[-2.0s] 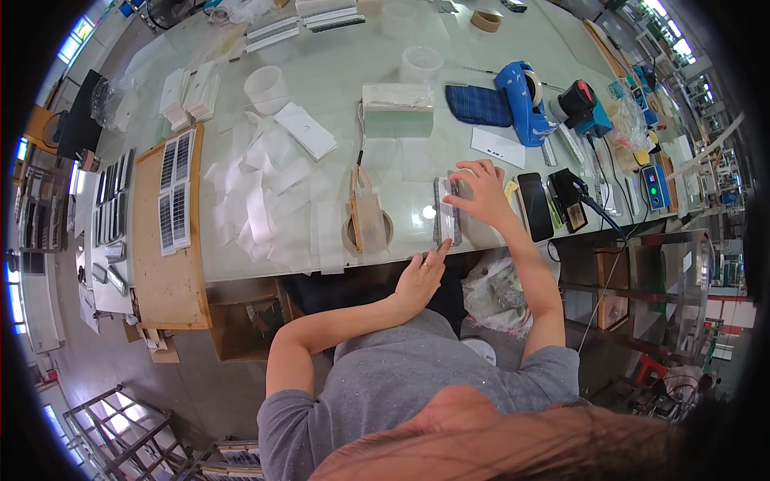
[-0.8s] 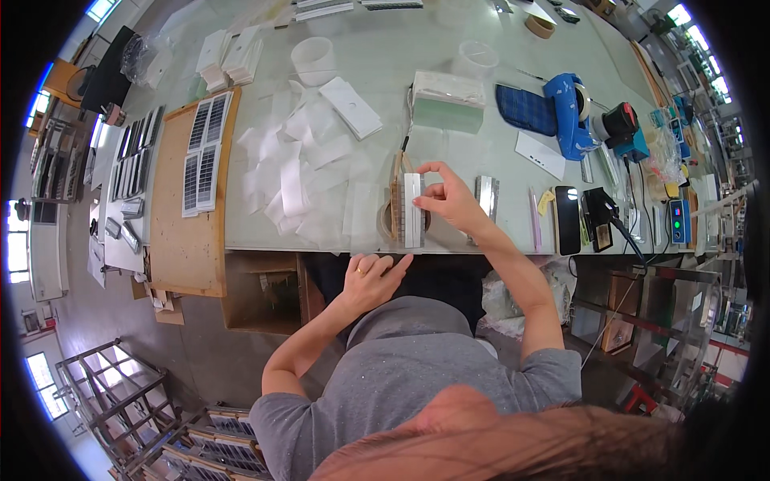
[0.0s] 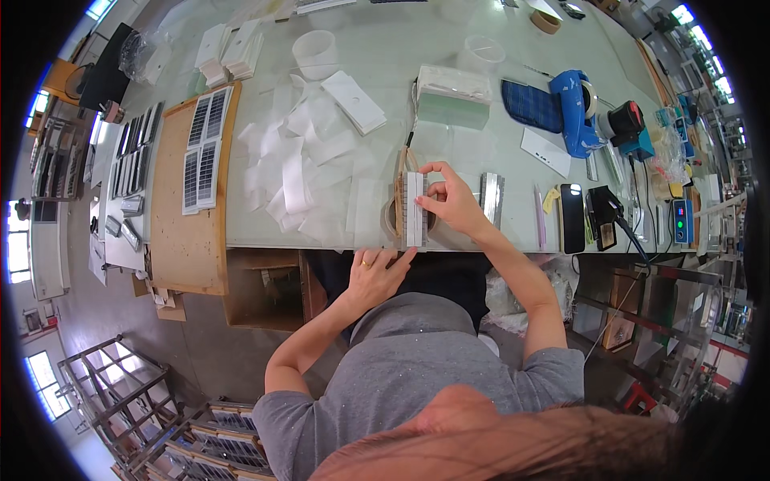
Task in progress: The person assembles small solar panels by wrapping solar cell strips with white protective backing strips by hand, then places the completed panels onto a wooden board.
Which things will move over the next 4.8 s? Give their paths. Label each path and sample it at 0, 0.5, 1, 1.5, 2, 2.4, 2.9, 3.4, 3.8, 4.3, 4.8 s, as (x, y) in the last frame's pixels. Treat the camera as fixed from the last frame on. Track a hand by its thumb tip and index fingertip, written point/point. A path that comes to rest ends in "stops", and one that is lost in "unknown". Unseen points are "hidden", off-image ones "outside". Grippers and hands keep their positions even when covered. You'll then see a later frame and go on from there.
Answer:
solar cell strip panel: (414, 209) (414, 209) (414, 210) (415, 211) (415, 209) (413, 210) hidden hidden hidden (436, 212) (432, 221)
white backing sheet with hole: (353, 101) (353, 101) (353, 101) (353, 101) (354, 99) (342, 95) (415, 204) (414, 211) (415, 209) (438, 211) hidden
right hand: (419, 201)/(423, 175) (418, 201)/(424, 174) (415, 197)/(423, 173) (414, 196)/(422, 175) (414, 193)/(426, 177) (412, 194)/(424, 178) (421, 191)/(427, 197) (418, 203)/(432, 204) (418, 204)/(434, 191) (435, 207)/(442, 200) (435, 194)/(432, 188)

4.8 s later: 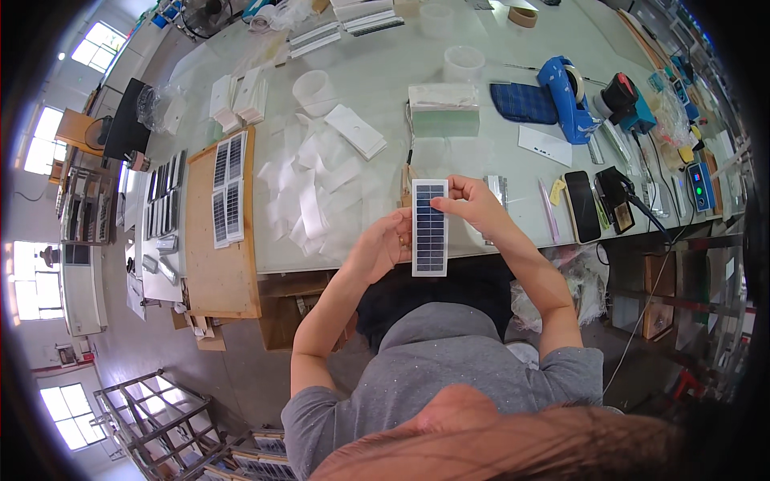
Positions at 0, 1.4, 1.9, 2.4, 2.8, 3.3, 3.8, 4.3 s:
solar cell strip panel: (430, 227) (231, 212) stops
clear glass plate: hidden (449, 141) (429, 191) (418, 219) (416, 221) (415, 228) stops
translucent film strip: hidden hidden hidden (317, 199) (320, 193) (335, 204) (379, 216) (418, 230)
left hand: (401, 212)/(425, 210) (343, 224)/(337, 214) (346, 216)/(333, 196) (332, 203)/(312, 191) (315, 197)/(313, 197) (321, 201)/(325, 197) (368, 218)/(350, 197) (417, 269)/(417, 261)
right hand: (433, 203)/(432, 198) (445, 152)/(447, 130) (425, 198)/(431, 176) (419, 218)/(427, 182) (420, 216)/(428, 182) (385, 222)/(386, 191) (373, 194)/(376, 197) (420, 205)/(426, 203)

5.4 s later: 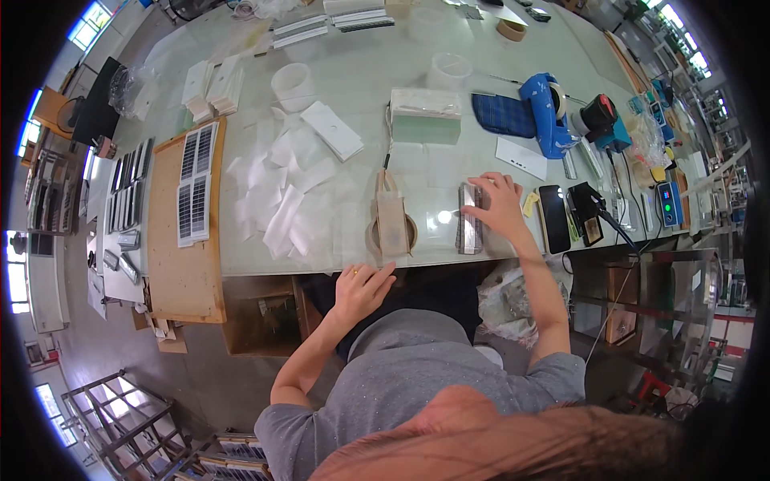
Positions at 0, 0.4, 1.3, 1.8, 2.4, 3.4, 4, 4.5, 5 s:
solar cell strip panel: (470, 218) (471, 217) (392, 226) (392, 227) (393, 228) (393, 227) (393, 228) hidden hidden
white backing sheet with hole: (332, 130) (332, 130) (332, 130) (332, 130) (332, 130) (329, 127) (314, 120) (395, 223) (392, 229)
left hand: (391, 276)/(393, 265) (392, 279)/(395, 265) (391, 282)/(397, 264) (391, 282)/(396, 264) (390, 282)/(396, 265) (350, 147)/(339, 136) (330, 131)/(330, 129) (386, 269)/(388, 264) (385, 272)/(383, 270)
right hand: (465, 209)/(473, 181) (471, 207)/(478, 182) (394, 208)/(397, 192) (393, 209)/(398, 193) (392, 210)/(398, 193) (389, 211)/(397, 201) (388, 207)/(396, 197) (395, 216)/(407, 212) (394, 220)/(405, 210)

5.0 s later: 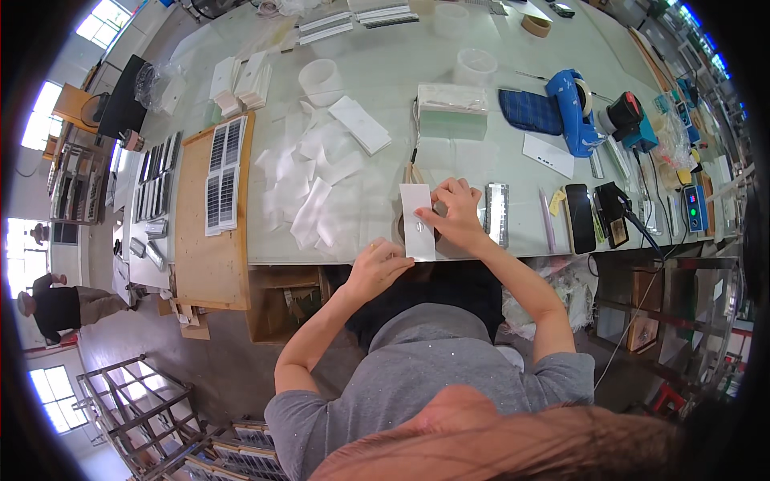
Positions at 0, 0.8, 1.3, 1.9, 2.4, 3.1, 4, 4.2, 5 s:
solar cell strip panel: hidden hidden (425, 229) (426, 229) (420, 234) (421, 235) (212, 214) (205, 204) (211, 201)
clear glass plate: hidden hidden hidden hidden hidden (455, 120) (433, 200) (428, 205) (417, 222)
left hand: (410, 266)/(408, 264) (410, 245)/(412, 233) (407, 219)/(422, 206) (411, 220)/(424, 210) (409, 230)/(403, 222) (402, 227)/(387, 220) (210, 215)/(206, 203) (197, 204)/(195, 196) (357, 212)/(352, 210)
right hand: (420, 215)/(431, 205) (433, 232)/(434, 225) (431, 205)/(434, 202) (438, 189)/(437, 203) (434, 205)/(440, 208) (441, 129)/(446, 118) (426, 207)/(435, 180) (422, 212)/(432, 184) (412, 214)/(418, 199)

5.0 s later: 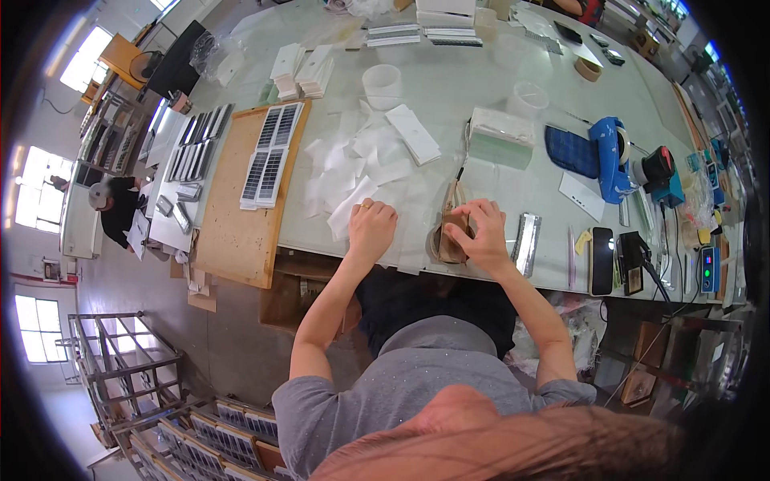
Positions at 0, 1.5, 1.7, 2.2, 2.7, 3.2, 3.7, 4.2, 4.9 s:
translucent film strip: (384, 203) (425, 225) (423, 234) (413, 185) (455, 240) stops
left hand: (395, 217)/(391, 214) (411, 222)/(401, 190) (430, 245)/(422, 206) (398, 184)/(396, 178) (443, 269)/(437, 231) (437, 278)/(438, 275) (436, 273)/(435, 270) (442, 276)/(441, 273) (445, 291)/(450, 275)
right hand: (449, 228)/(457, 215) (433, 231)/(437, 230) (433, 228)/(437, 224) (409, 186)/(413, 165) (459, 208)/(461, 208) (460, 212)/(467, 211) (457, 209)/(467, 207) (463, 208)/(474, 196) (522, 252)/(537, 219)

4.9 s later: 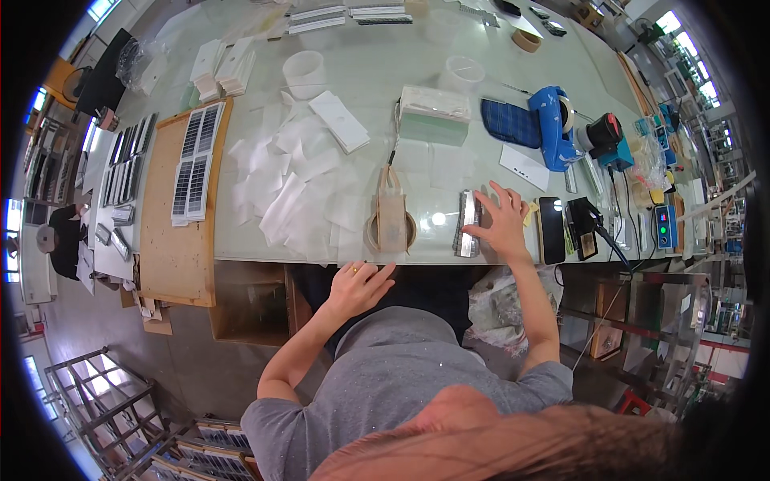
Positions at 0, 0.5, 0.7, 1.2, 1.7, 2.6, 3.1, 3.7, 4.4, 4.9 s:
solar cell strip panel: (467, 224) (470, 226) (458, 218) (393, 222) (391, 224) (393, 225) (393, 225) (395, 224) (393, 224) (396, 244)
white backing sheet with hole: (339, 120) (339, 120) (339, 120) (339, 120) (339, 120) (339, 120) (339, 120) (340, 116) (329, 110) (392, 211)
right hand: (465, 230)/(478, 195) (476, 215)/(484, 197) (460, 205)/(463, 186) (395, 203)/(399, 188) (394, 205)/(398, 191) (390, 208)/(398, 192) (389, 209)/(398, 188) (389, 207)/(399, 189) (387, 207)/(396, 190) (401, 188)/(401, 192)

